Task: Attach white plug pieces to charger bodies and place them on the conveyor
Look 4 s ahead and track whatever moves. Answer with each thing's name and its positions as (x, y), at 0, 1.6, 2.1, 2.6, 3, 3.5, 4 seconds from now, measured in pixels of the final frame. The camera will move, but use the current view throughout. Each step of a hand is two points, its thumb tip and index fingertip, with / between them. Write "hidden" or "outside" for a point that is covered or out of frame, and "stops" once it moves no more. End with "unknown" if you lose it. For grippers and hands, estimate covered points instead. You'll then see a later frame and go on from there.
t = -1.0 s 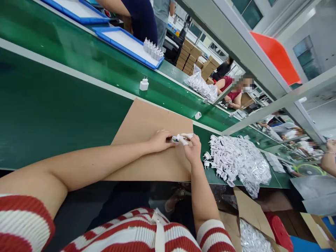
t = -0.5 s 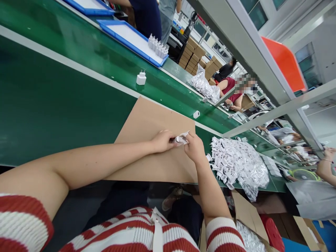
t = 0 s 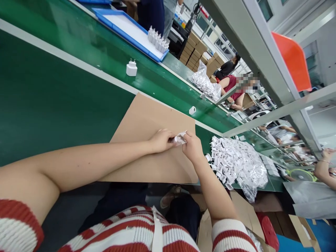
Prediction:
white charger body: (176, 140) hidden (66, 32) stops
white two-pin plug piece: (180, 138) hidden (70, 23) stops
white charger body: (192, 110) (192, 110) (184, 106) (196, 132) (186, 148) (180, 145) (177, 145)
white two-pin plug piece: hidden (202, 146) (203, 145) (207, 147) (203, 148) (187, 145) (181, 144)
right hand: (186, 143)/(179, 139) (198, 149)/(198, 143) (197, 148)/(201, 139) (210, 144)/(202, 143) (201, 147)/(200, 144) (188, 145)/(186, 140) (187, 147)/(181, 143)

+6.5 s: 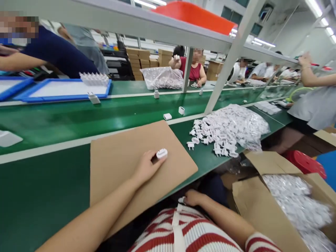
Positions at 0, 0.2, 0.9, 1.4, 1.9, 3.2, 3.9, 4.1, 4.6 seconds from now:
white charger body: (162, 154) (159, 174) (130, 116) (56, 136) stops
white two-pin plug piece: (162, 151) (160, 172) (130, 114) (48, 133) stops
white charger body: (167, 116) (167, 116) (167, 116) (167, 116) (161, 112) (154, 142) (152, 143) stops
white two-pin plug piece: hidden hidden (182, 139) (168, 131) (176, 126) (162, 135) (161, 134) (161, 135) (156, 144)
left hand: (164, 159)/(163, 155) (165, 160)/(162, 153) (139, 122)/(136, 121) (151, 121)/(145, 115) (158, 123)/(152, 116) (163, 146)/(163, 141) (165, 153)/(158, 136) (163, 151)/(161, 142) (165, 149)/(157, 149)

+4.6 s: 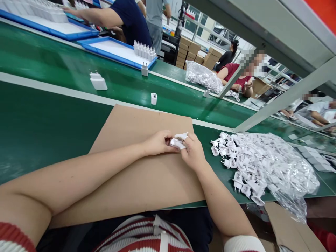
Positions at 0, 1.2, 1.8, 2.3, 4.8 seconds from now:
white charger body: (174, 143) (168, 102) (160, 101) stops
white two-pin plug piece: (177, 142) (172, 99) (165, 96) stops
white charger body: (154, 99) (154, 99) (147, 91) (189, 141) (183, 146)
white two-pin plug piece: hidden (223, 138) (202, 134) (194, 133) (182, 137)
left hand: (181, 151)/(172, 145) (166, 106)/(162, 101) (134, 93)/(129, 92) (181, 144)/(181, 138) (179, 143)/(176, 137)
right hand: (182, 145)/(174, 138) (210, 140)/(214, 137) (201, 132)/(199, 128) (195, 135)/(195, 126) (186, 139)/(182, 141)

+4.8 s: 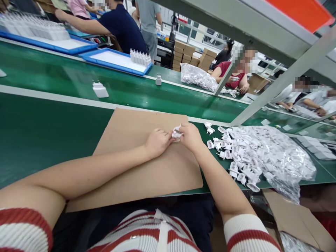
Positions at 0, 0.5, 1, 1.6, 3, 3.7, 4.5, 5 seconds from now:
white charger body: (174, 136) (176, 137) (178, 135) (175, 139) (177, 133) (183, 138) (176, 134) (174, 137)
white two-pin plug piece: (177, 133) (179, 135) (181, 132) (182, 137) (181, 126) (187, 128) (181, 129) (181, 136)
left hand: (175, 139)/(172, 134) (174, 139)/(174, 135) (178, 137)/(179, 133) (174, 141)/(181, 128) (179, 135)/(179, 124) (181, 146)/(185, 127) (177, 133)/(178, 131) (176, 139)/(178, 133)
right hand: (181, 134)/(178, 137) (179, 137)/(177, 128) (177, 140)/(179, 131) (181, 142)/(180, 135) (178, 142)/(180, 128) (184, 145)/(186, 128) (180, 138)/(187, 126) (179, 139)/(179, 134)

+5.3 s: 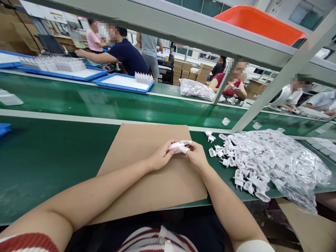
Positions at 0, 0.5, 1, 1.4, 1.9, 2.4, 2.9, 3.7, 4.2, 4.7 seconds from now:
white two-pin plug piece: (181, 146) (183, 150) (186, 145) (186, 146) (183, 145) (182, 147) (183, 143) (189, 141) (195, 136) (190, 141)
left hand: (175, 148)/(178, 143) (175, 153)/(181, 143) (176, 147)/(180, 140) (179, 150)/(179, 141) (180, 151)/(177, 144) (181, 153)/(175, 148) (181, 155)/(176, 149) (178, 152)/(181, 152) (176, 150)/(182, 149) (178, 154)/(183, 154)
right hand: (179, 148)/(179, 143) (179, 152)/(179, 147) (180, 146)/(181, 138) (181, 145)/(182, 142) (181, 144)/(181, 141) (180, 147)/(179, 144) (182, 142)/(184, 139) (187, 139)/(190, 136) (194, 135)/(195, 134) (190, 136)/(192, 135)

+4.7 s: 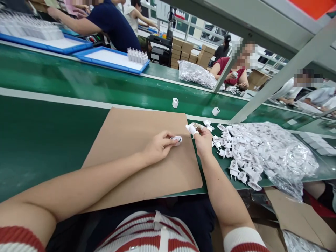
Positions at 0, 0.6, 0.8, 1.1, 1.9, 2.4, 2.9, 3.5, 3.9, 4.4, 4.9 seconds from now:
white charger body: (177, 140) (171, 139) (170, 139) (170, 139) (169, 140) (174, 140) (143, 119) (91, 83) stops
white two-pin plug piece: (191, 129) (174, 136) (172, 136) (173, 137) (171, 137) (175, 136) (144, 115) (85, 74) stops
white charger body: (175, 103) (175, 103) (175, 103) (175, 103) (175, 103) (175, 103) (175, 103) (122, 87) (167, 126) (170, 135) (172, 137)
white two-pin plug piece: hidden hidden hidden hidden hidden hidden (206, 130) (192, 131) (188, 132) (181, 134) (181, 131)
white two-pin plug piece: hidden hidden hidden hidden hidden (208, 125) (207, 123) (182, 124) stops
right hand: (189, 125)/(191, 124) (179, 138)/(174, 134) (179, 138)/(172, 134) (181, 140)/(174, 136) (179, 138)/(176, 139) (183, 133)/(183, 123) (209, 133)/(207, 128) (192, 130)/(192, 127) (187, 133)/(192, 126) (179, 136)/(181, 128) (179, 131)/(182, 127)

